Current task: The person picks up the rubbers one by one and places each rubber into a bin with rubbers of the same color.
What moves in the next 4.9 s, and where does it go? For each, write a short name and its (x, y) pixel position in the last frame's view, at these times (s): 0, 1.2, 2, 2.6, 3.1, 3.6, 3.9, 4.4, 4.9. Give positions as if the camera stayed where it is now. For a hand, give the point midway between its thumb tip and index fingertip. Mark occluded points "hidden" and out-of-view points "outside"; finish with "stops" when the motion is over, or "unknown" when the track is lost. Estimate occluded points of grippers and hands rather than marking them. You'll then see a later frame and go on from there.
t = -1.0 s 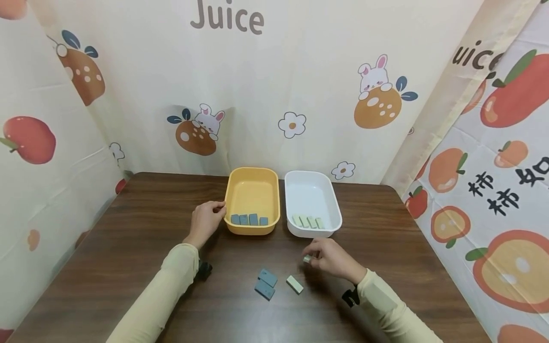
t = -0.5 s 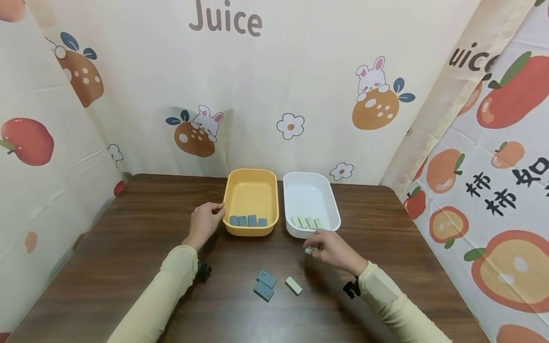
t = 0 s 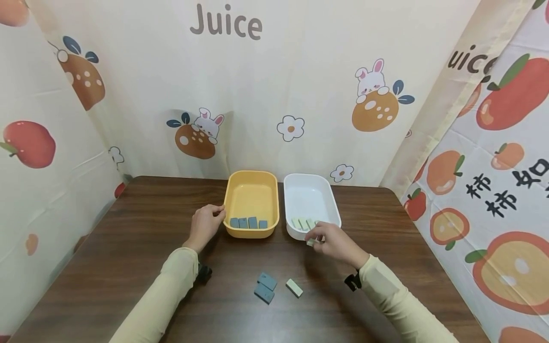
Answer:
pale green rubber: (311, 242) (313, 225) (306, 217) (301, 215) stops
right hand: (312, 245) (314, 224) (306, 219) (302, 214) (298, 213) (296, 213) (297, 212) (302, 209) (311, 207)

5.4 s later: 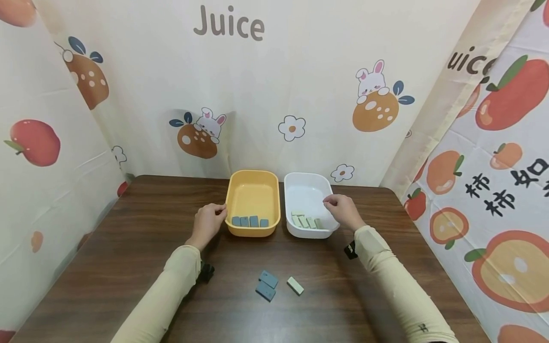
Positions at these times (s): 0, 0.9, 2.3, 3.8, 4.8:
left hand: (225, 208) (225, 208) (225, 208) (233, 211) (253, 224)
right hand: (326, 204) (342, 211) (340, 220) stops

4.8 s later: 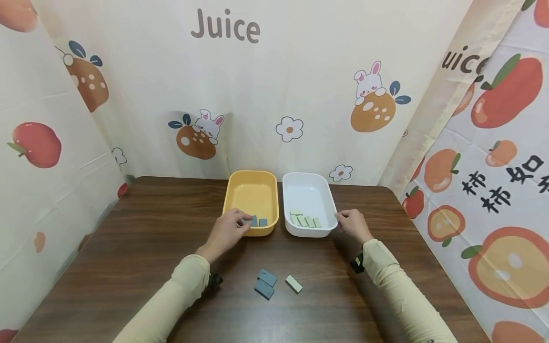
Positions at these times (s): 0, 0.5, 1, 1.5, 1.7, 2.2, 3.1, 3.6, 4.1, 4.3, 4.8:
blue-grey rubber: (267, 277) (267, 277) (267, 277) (267, 277) (267, 277) (267, 277) (269, 274) (271, 272) (268, 261) (267, 257) (263, 242)
left hand: (251, 223) (260, 237) (266, 247) (273, 261) (273, 267) (273, 279) (274, 285) (273, 280) (270, 268) (269, 262) (269, 246)

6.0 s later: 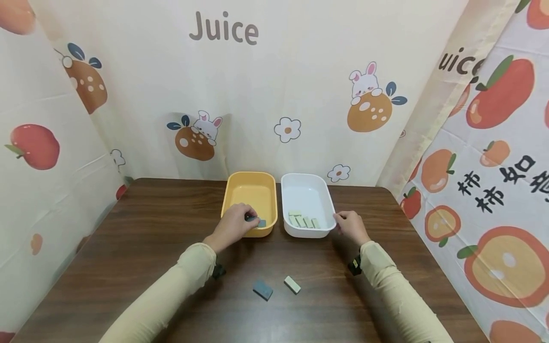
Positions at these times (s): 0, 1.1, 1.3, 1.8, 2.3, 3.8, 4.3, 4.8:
left hand: (257, 222) (247, 211) (248, 211) (245, 212) (244, 213) (247, 203) (243, 201) (238, 200)

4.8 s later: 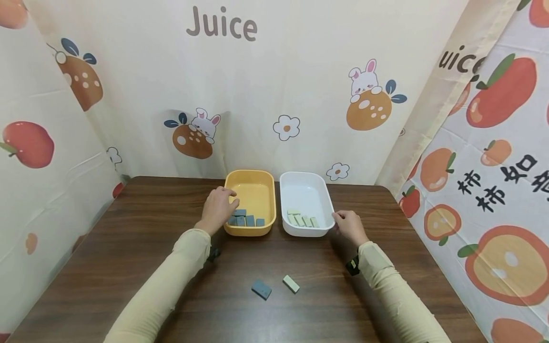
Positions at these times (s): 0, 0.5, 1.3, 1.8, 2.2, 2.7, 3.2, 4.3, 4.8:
left hand: (237, 199) (231, 199) (223, 203) stops
right hand: (334, 218) (334, 218) (335, 218) (334, 217) (335, 217) (339, 215) (331, 218) (311, 234) (301, 246)

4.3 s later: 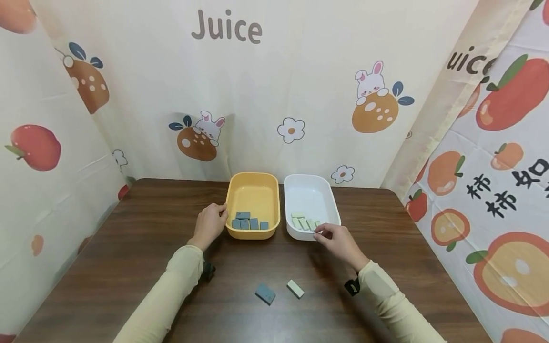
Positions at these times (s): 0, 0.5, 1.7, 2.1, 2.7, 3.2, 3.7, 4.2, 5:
pale green rubber: (295, 289) (295, 289) (295, 289) (294, 288) (294, 284) (295, 278) (298, 272) (300, 264) (306, 244)
right hand: (315, 238) (305, 250) (290, 285) (289, 291) (290, 287) (293, 282) (297, 275) (299, 267) (305, 246)

